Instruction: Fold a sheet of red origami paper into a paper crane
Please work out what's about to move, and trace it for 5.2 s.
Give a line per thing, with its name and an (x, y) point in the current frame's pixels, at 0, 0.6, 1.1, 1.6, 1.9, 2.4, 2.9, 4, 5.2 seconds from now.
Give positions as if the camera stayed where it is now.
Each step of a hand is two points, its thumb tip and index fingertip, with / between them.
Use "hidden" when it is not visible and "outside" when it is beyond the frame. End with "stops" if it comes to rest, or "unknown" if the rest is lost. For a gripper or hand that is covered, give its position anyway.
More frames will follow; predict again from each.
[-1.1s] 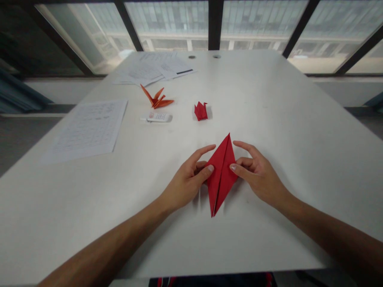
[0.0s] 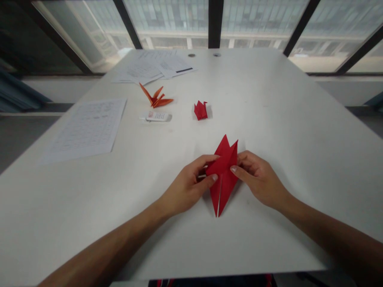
large partly folded red origami paper: (223, 174) (221, 173) (221, 176) (223, 174) (226, 183) (223, 181) (222, 180) (223, 177) (221, 176)
left hand: (219, 176)/(224, 161) (217, 173)/(219, 160) (215, 164)/(209, 148) (215, 169)/(203, 143) (213, 171)/(214, 153) (215, 174)/(216, 174) (211, 177)/(218, 176) (219, 185)/(218, 185) (215, 178)/(220, 176)
right hand: (231, 167)/(231, 166) (230, 170)/(232, 169) (232, 166)/(227, 159) (231, 166)/(232, 167) (231, 173)/(227, 174) (231, 175)/(228, 175) (234, 178)/(227, 178) (232, 182)/(233, 185) (228, 177)/(225, 175)

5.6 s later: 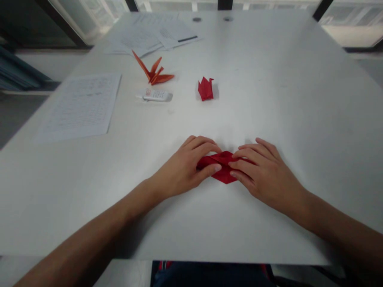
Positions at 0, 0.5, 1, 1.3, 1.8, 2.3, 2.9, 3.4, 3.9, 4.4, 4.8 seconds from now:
large partly folded red origami paper: (225, 167) (226, 169) (225, 174) (226, 175) (226, 178) (227, 174) (223, 170) stops
left hand: (219, 168)/(222, 156) (220, 174)/(220, 158) (220, 181)/(212, 168) (220, 182)/(216, 166) (218, 185)/(223, 168) (218, 174)/(215, 177) (222, 187)/(213, 189) (215, 179)/(215, 181) (218, 181)/(217, 180) (218, 179)/(214, 181) (218, 179)/(212, 182)
right hand: (234, 170)/(230, 168) (230, 176)/(231, 163) (233, 172)/(237, 175) (234, 174)/(239, 181) (233, 179)/(225, 164) (237, 182)/(234, 186) (231, 182)/(230, 187) (226, 175)/(229, 176) (232, 173)/(226, 176) (231, 174)/(233, 180) (231, 173)/(232, 177)

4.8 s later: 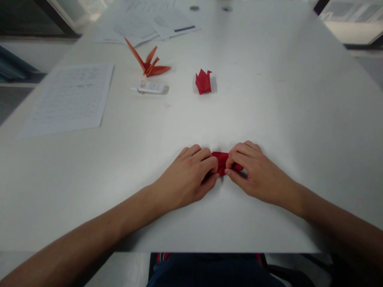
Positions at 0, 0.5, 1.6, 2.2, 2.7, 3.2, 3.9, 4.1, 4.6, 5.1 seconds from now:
large partly folded red origami paper: (221, 163) (221, 163) (221, 168) (222, 169) (223, 168) (220, 168) (223, 168) stops
left hand: (216, 175)/(211, 177) (216, 172)/(217, 150) (217, 173)/(219, 161) (219, 174)/(222, 161) (218, 173)/(221, 167) (216, 171)/(219, 165) (213, 174)/(223, 169) (214, 173)/(222, 168) (217, 172)/(222, 163) (218, 176)/(220, 163)
right hand: (230, 168)/(230, 172) (230, 167)/(220, 153) (230, 161)/(227, 165) (231, 168)/(225, 164) (226, 161)/(228, 165) (233, 169)/(227, 170) (238, 172)/(227, 172) (237, 171)/(233, 174) (227, 174)/(227, 168) (222, 179)/(229, 178)

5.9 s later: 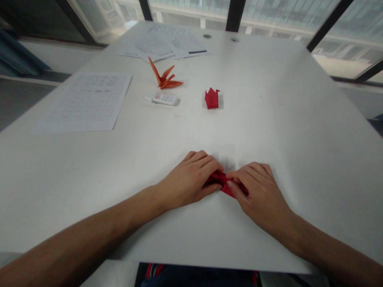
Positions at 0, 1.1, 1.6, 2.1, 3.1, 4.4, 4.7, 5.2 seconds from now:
large partly folded red origami paper: (224, 182) (230, 173) (234, 170) (233, 169) (230, 167) (231, 184) (235, 178) (234, 184)
left hand: (221, 186)/(221, 176) (234, 186)/(226, 161) (231, 175)/(217, 167) (233, 177)/(228, 178) (224, 172)/(223, 173) (233, 175)/(225, 161) (238, 181)/(228, 158) (237, 186)/(232, 156)
right hand: (231, 179)/(228, 181) (241, 175)/(235, 174) (243, 174)/(243, 174) (242, 178)/(240, 185) (230, 184)/(232, 173) (236, 171)/(238, 182) (240, 166)/(242, 180) (242, 161)/(244, 176)

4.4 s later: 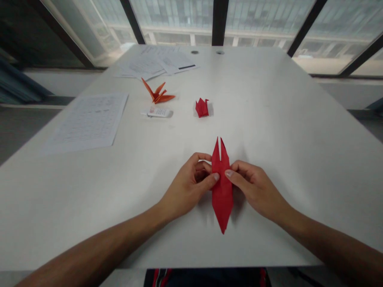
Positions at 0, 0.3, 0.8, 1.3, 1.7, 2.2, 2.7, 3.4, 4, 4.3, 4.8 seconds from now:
large partly folded red origami paper: (222, 183) (224, 178) (225, 183) (222, 183) (225, 180) (220, 177) (220, 179) (226, 181) (223, 182) (224, 186) (222, 191)
left hand: (222, 175)/(215, 163) (226, 180)/(217, 160) (226, 184)/(221, 158) (217, 175)/(227, 170) (216, 182)/(224, 161) (216, 178)/(219, 167) (213, 177)/(221, 162) (224, 186)/(224, 178) (222, 178)/(219, 154) (222, 175)/(219, 154) (223, 178)/(223, 177)
right hand: (225, 171)/(228, 181) (228, 166)/(232, 179) (229, 161)/(234, 175) (231, 162)/(233, 151) (230, 182)/(225, 160) (230, 188)/(222, 164) (229, 193)/(221, 160) (227, 173)/(228, 174) (228, 170)/(230, 158) (225, 170)/(227, 152) (225, 174)/(229, 182)

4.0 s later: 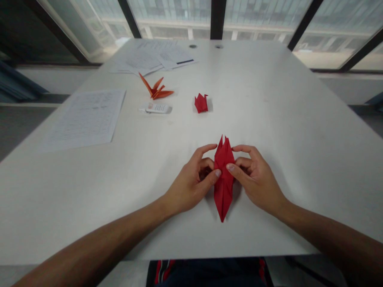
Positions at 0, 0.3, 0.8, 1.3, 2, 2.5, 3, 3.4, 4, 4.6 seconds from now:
large partly folded red origami paper: (224, 177) (225, 181) (223, 186) (219, 181) (219, 174) (220, 176) (220, 176) (219, 179) stops
left hand: (222, 172)/(219, 149) (222, 170)/(219, 149) (223, 172)/(224, 172) (221, 167)/(215, 153) (224, 178)/(219, 162) (221, 172)/(218, 175) (222, 172)/(220, 175) (222, 173)/(220, 177) (222, 172)/(220, 176) (220, 168)/(217, 176)
right hand: (228, 164)/(230, 153) (226, 165)/(227, 147) (225, 168)/(229, 177) (221, 175)/(218, 168) (221, 177)/(219, 173) (223, 173)/(221, 178) (224, 172)/(223, 177) (224, 170)/(225, 179) (222, 173)/(224, 183) (218, 185)/(220, 189)

